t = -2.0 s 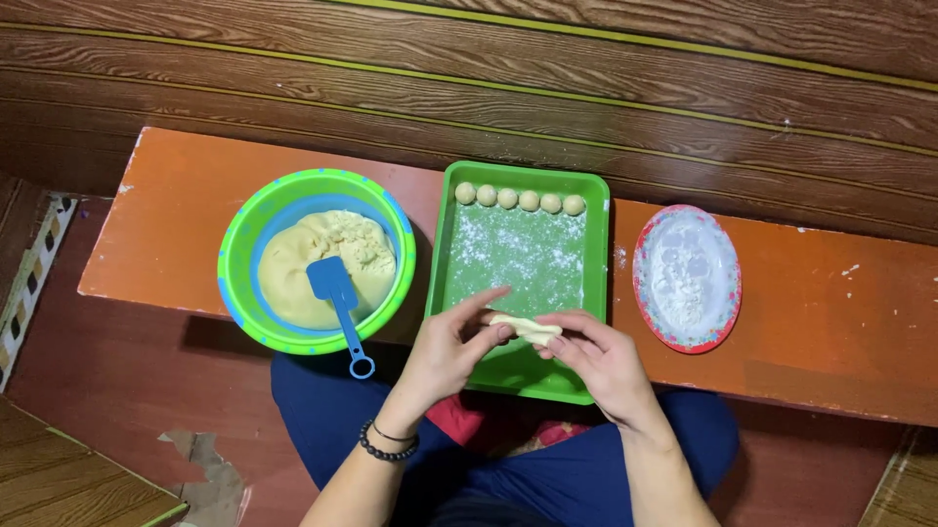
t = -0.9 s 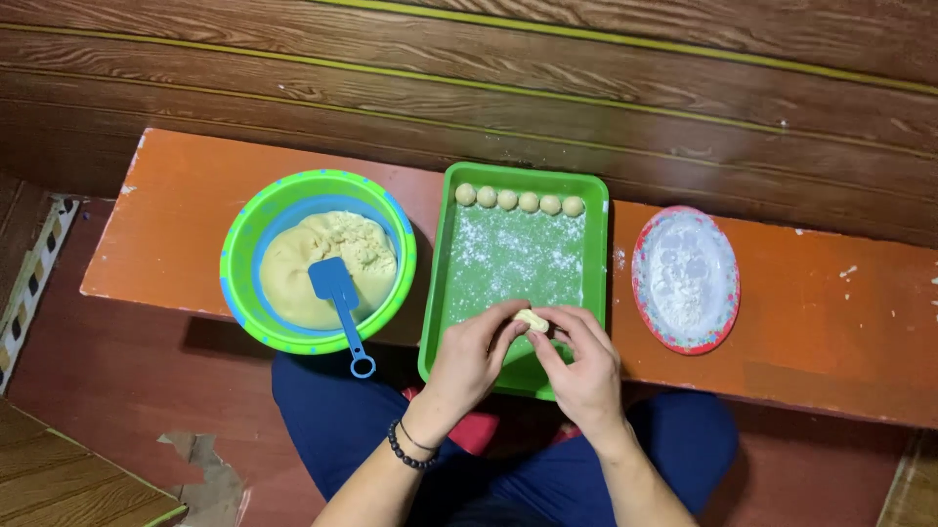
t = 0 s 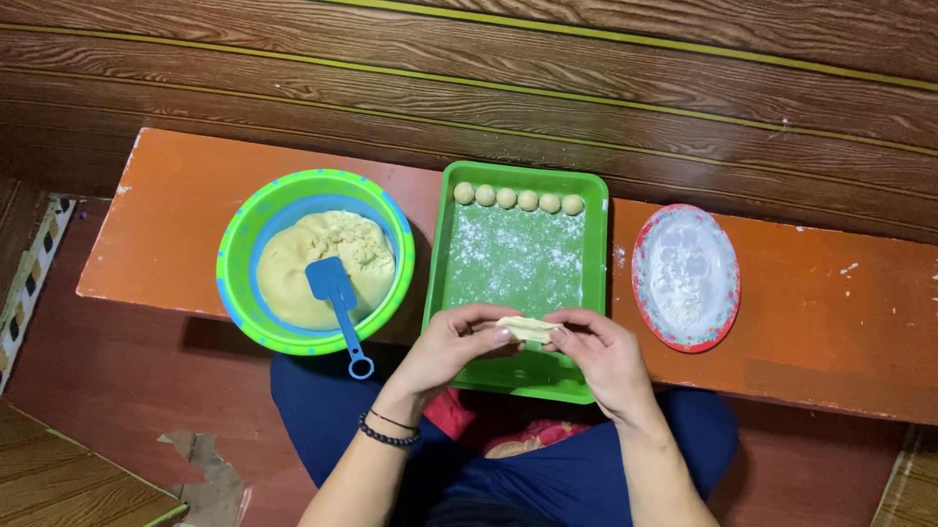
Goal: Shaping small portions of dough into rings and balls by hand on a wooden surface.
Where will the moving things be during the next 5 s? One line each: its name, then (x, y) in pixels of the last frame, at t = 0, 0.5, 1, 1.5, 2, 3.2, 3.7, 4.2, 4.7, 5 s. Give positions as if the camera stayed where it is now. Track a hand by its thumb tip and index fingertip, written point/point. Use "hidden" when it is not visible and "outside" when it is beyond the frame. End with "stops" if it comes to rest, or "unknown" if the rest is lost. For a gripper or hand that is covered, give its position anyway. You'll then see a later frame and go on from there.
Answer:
small piece of pale dough: (529, 329) (529, 297) (532, 327) (533, 324) (525, 326) (534, 325) (536, 317) (518, 306) (528, 324) (530, 319)
left hand: (512, 333)/(520, 310) (516, 322)/(507, 283) (524, 335)/(530, 309) (522, 332)/(525, 312) (499, 323)/(505, 301) (524, 335)/(528, 314) (514, 332)/(517, 303) (520, 321)/(518, 292) (536, 343)/(532, 312) (521, 334)/(522, 310)
right hand: (550, 330)/(547, 313) (541, 351)/(568, 302) (533, 346)/(535, 312) (549, 332)/(548, 308) (549, 339)/(548, 314) (550, 327)/(547, 303) (562, 322)/(565, 295) (556, 344)/(570, 298) (533, 331)/(537, 310) (548, 325)/(549, 307)

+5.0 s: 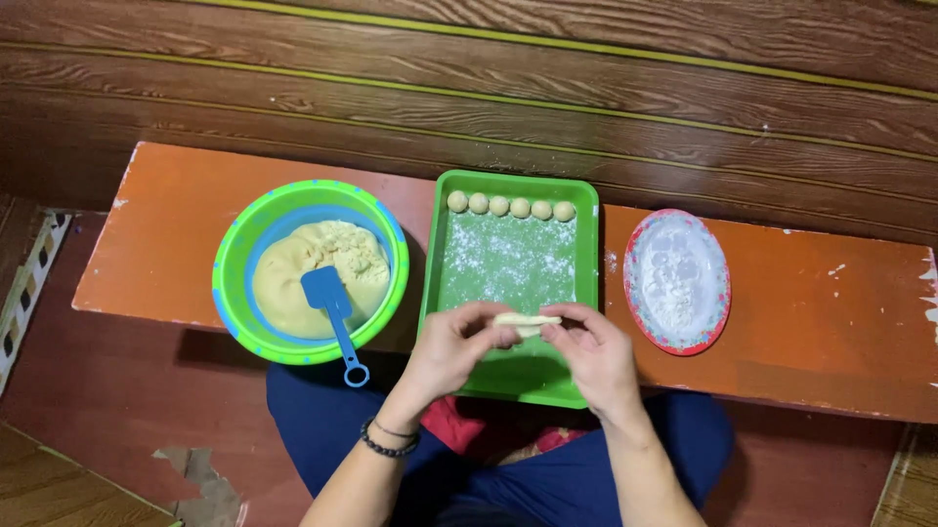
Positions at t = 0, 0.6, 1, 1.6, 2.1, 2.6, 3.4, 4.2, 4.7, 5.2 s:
small piece of pale dough: (526, 322) (522, 301) (531, 319) (531, 331) (531, 317) (533, 299) (527, 330) (537, 333) (524, 296) (529, 329)
left hand: (517, 336)/(518, 313) (534, 330)/(516, 287) (528, 331)/(532, 303) (532, 340)/(531, 319) (516, 329)/(514, 306) (523, 337)/(524, 303) (532, 340)/(528, 314) (514, 329)/(517, 319) (530, 326)/(518, 288) (524, 334)/(525, 313)
right hand: (544, 328)/(545, 309) (523, 368)/(549, 307) (539, 336)/(548, 312) (540, 340)/(540, 316) (548, 323)/(551, 302) (536, 337)/(558, 294) (528, 349)/(532, 314) (555, 332)/(555, 312) (537, 352)/(565, 296) (535, 344)/(536, 315)

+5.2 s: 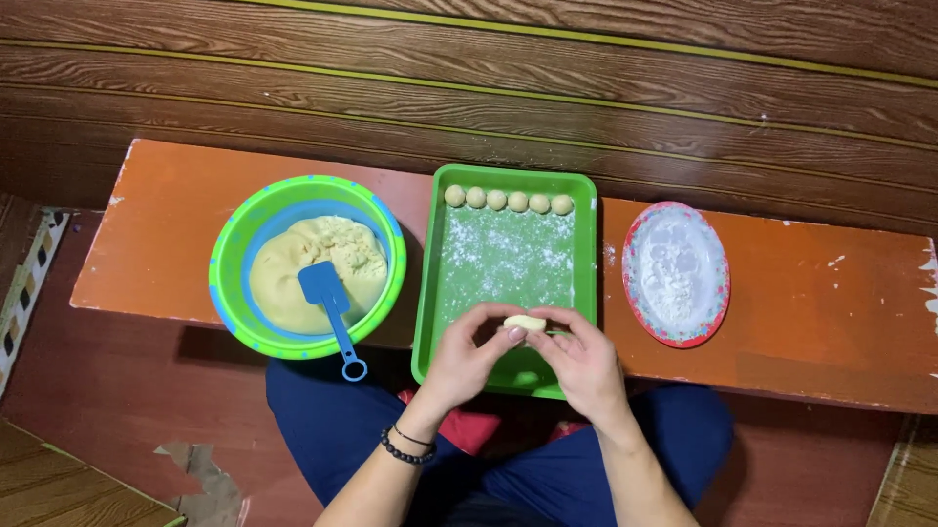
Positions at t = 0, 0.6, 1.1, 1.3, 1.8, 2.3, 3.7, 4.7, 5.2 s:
small piece of pale dough: (525, 324) (529, 332) (527, 336) (528, 338) (531, 322) (513, 315) (535, 348) (517, 310) (531, 330)
left hand: (520, 328)/(521, 308) (529, 345)/(530, 321) (520, 351)/(523, 327) (514, 341)/(520, 328) (510, 336)/(515, 308) (517, 331)/(512, 304) (516, 343)/(519, 342) (517, 325)/(515, 300) (534, 348)/(537, 313)
right hand: (531, 339)/(532, 310) (540, 340)/(542, 315) (542, 345)/(542, 322) (544, 348)/(545, 324) (564, 331)/(568, 292) (540, 358)/(560, 301) (540, 357)/(536, 337) (550, 347)/(571, 293) (537, 338)/(537, 314)

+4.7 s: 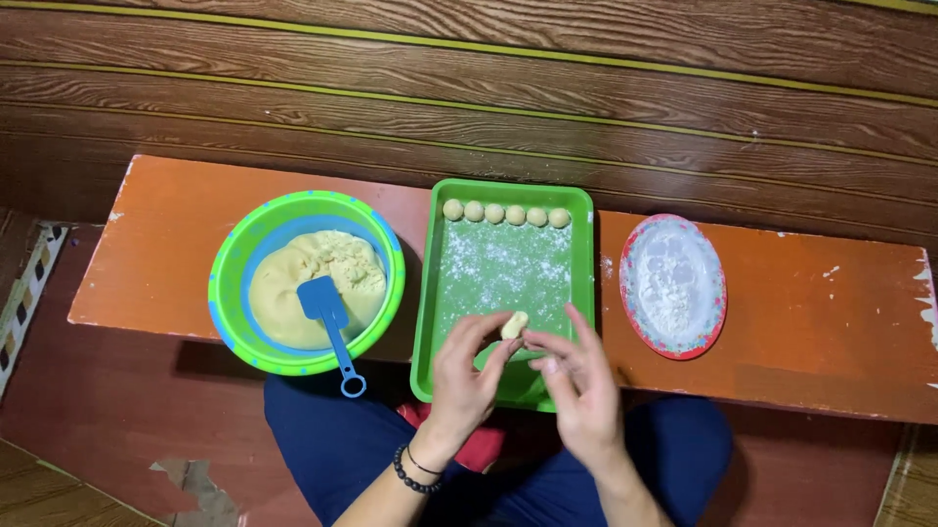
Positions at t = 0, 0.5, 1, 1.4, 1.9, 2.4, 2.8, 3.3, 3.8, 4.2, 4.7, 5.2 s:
small piece of pale dough: (514, 325) (529, 344) (506, 347) (516, 315) (515, 327) (530, 335) (520, 342) (544, 300) (537, 339) (448, 332) (610, 360) hidden
left hand: (514, 340)/(512, 315) (532, 363)/(534, 328) (492, 343)/(498, 324) (501, 338)/(499, 299) (516, 345)/(506, 307) (525, 343)/(526, 325) (499, 342)/(502, 323) (541, 340)/(532, 299) (530, 339)/(536, 304) (441, 290)/(451, 319) (556, 410)/(557, 342) (472, 331)/(492, 332)
right hand: (547, 362)/(568, 307) (535, 352)/(534, 328) (520, 361)/(519, 337) (536, 342)/(553, 296) (553, 347)/(561, 305) (537, 345)/(539, 320) (538, 346)/(536, 324) (551, 356)/(592, 302) (540, 353)/(549, 326) (554, 377)/(556, 347) (590, 354)/(572, 333) (466, 499)/(470, 398)

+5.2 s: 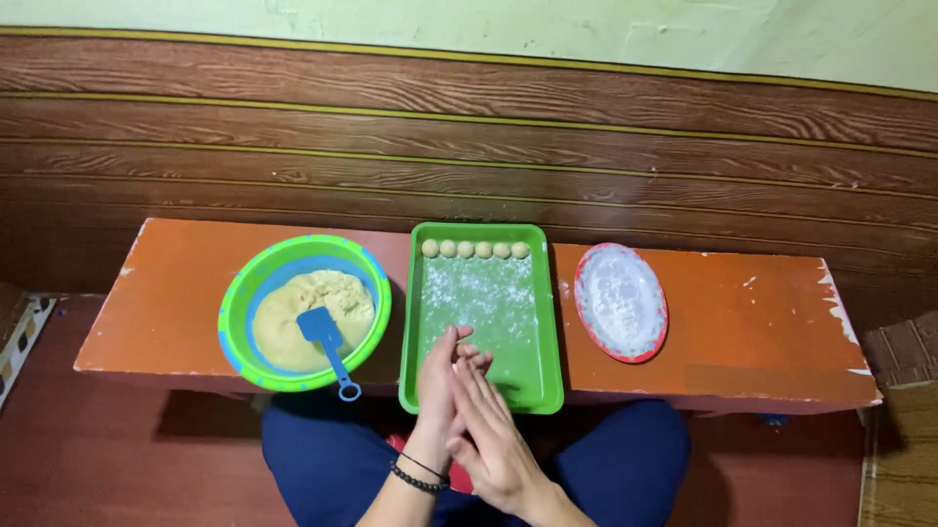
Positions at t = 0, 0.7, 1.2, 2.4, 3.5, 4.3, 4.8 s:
left hand: (451, 328)/(468, 330) (496, 263)/(516, 258) (468, 249)/(533, 241) (504, 284)/(534, 281) (461, 275)/(485, 225) (497, 282)/(533, 289) (498, 293)/(541, 295)
right hand: (452, 443)/(451, 372) (489, 270)/(493, 205) (460, 314)/(461, 232) (442, 327)/(446, 257) (447, 316)/(448, 249) (486, 279)/(485, 226) (478, 292)/(483, 238)

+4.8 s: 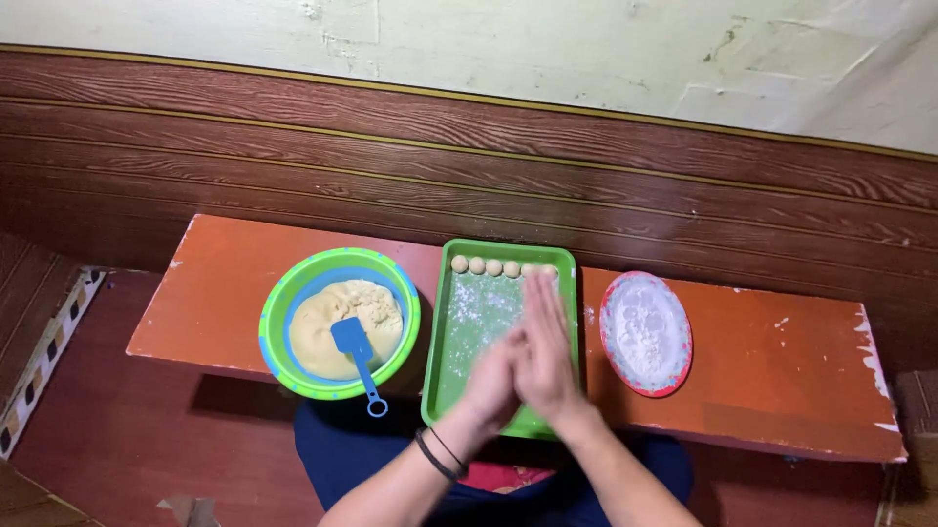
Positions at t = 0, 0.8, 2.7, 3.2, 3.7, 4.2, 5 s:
small piece of pale dough: hidden hidden hidden hidden (494, 333) (502, 342) (515, 358)
left hand: (528, 334)/(570, 334) (484, 318)/(529, 303) (493, 316)/(526, 307) (532, 348)/(558, 336) (492, 301)/(504, 282) (540, 352)/(556, 357) (519, 321)/(548, 315)
right hand: (512, 341)/(519, 285) (473, 381)/(472, 314) (477, 371)/(478, 314) (494, 354)/(493, 298) (522, 327)/(522, 282) (535, 322)/(539, 277) (513, 352)/(515, 309)

